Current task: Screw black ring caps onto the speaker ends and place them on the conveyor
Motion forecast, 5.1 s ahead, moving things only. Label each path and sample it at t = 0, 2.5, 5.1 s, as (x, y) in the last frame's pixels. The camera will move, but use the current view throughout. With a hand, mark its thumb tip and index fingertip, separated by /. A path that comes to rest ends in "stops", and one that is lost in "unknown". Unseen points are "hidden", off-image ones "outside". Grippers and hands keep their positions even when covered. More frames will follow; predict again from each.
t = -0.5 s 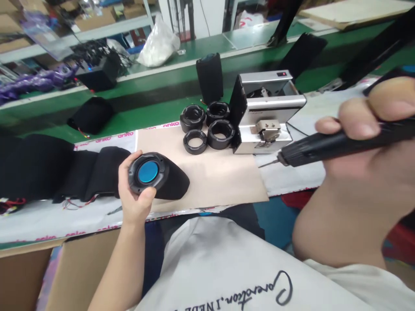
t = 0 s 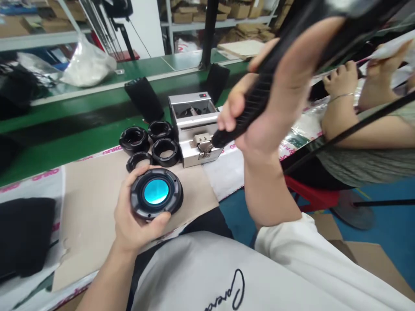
black electric screwdriver: (279, 73) (236, 46) (259, 53)

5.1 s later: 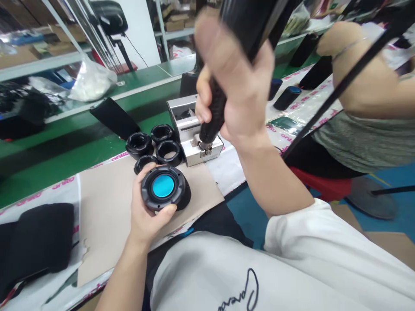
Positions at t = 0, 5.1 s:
black speaker with blue end: (165, 188) (159, 105)
left hand: (178, 204)/(154, 165) (93, 178)/(18, 160)

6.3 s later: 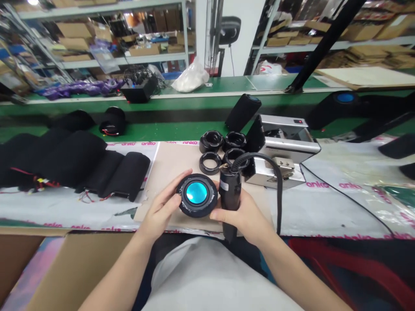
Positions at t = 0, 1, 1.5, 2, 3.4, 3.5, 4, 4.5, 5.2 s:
black electric screwdriver: (230, 197) (203, 161) (224, 189) (251, 200) (234, 197) (255, 191) (234, 177) (229, 178) (232, 183)
black speaker with blue end: (197, 195) (183, 200) (184, 200) (181, 198) (175, 192) (183, 190) (203, 192) stops
black ring cap: hidden hidden hidden (231, 201) (223, 198) (230, 186) (204, 190) stops
left hand: (179, 194)/(187, 176) (200, 216)/(172, 176) (189, 219)/(177, 177) (188, 229)/(174, 174) (188, 212)/(166, 171) (197, 211)/(174, 171) (218, 217)/(197, 167) (219, 216)/(190, 158) (217, 222)/(194, 164)
right hand: (205, 215)/(208, 183) (211, 172)/(207, 162) (226, 195)/(220, 183) (243, 214)/(247, 193) (226, 210)/(232, 187) (229, 201)/(239, 178) (214, 213)/(210, 172) (210, 210)/(208, 166) (206, 213)/(212, 174)

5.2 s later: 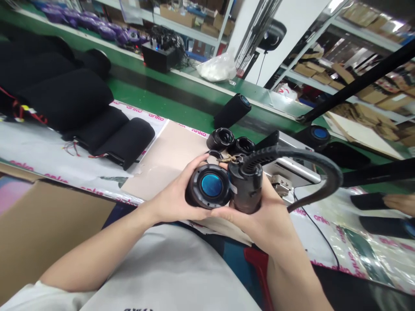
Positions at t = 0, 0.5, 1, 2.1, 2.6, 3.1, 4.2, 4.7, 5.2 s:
black electric screwdriver: (246, 186) (242, 183) outside hidden hidden outside hidden hidden outside
black speaker with blue end: (209, 187) (208, 187) (207, 188) (250, 192) (252, 192) (253, 193) (247, 194) stops
black ring cap: (211, 185) (211, 185) (207, 186) (250, 190) (253, 191) (254, 191) (247, 193) (248, 191) (249, 189)
left hand: (215, 217)/(210, 154) (215, 224)/(208, 152) (215, 205)/(213, 165) (259, 213)/(254, 171) (263, 214)/(256, 172) (265, 217)/(255, 171) (257, 224)/(247, 174) (255, 216)/(232, 188) (254, 214)/(251, 168)
right hand: (210, 206)/(226, 171) (210, 205)/(225, 173) outside unknown

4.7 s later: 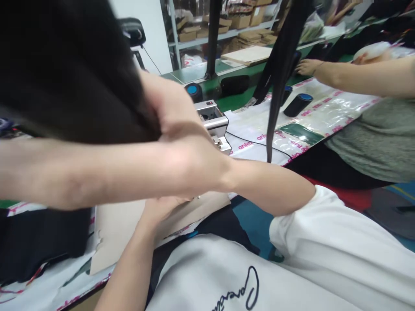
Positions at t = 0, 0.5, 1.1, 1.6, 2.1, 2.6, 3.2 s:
black electric screwdriver: hidden (239, 60) (253, 78) (230, 84) (254, 63) (282, 38) (236, 86)
black speaker with blue end: (179, 180) (175, 180) (174, 182) (173, 184) (177, 183) (179, 180) (171, 186)
left hand: (194, 192)/(180, 180) (191, 192)/(171, 158) (193, 193)/(171, 159) (192, 192)/(171, 159) (193, 191)/(170, 159) (193, 191)/(171, 159) (194, 194)/(173, 158)

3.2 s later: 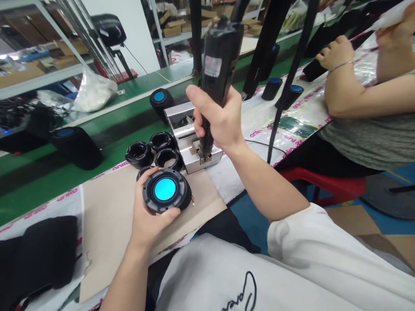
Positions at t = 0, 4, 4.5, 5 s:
black electric screwdriver: (216, 86) hidden hidden (130, 177)
black speaker with blue end: (167, 191) (141, 120) stops
black speaker with blue end: hidden (49, 165) (37, 164) (102, 222)

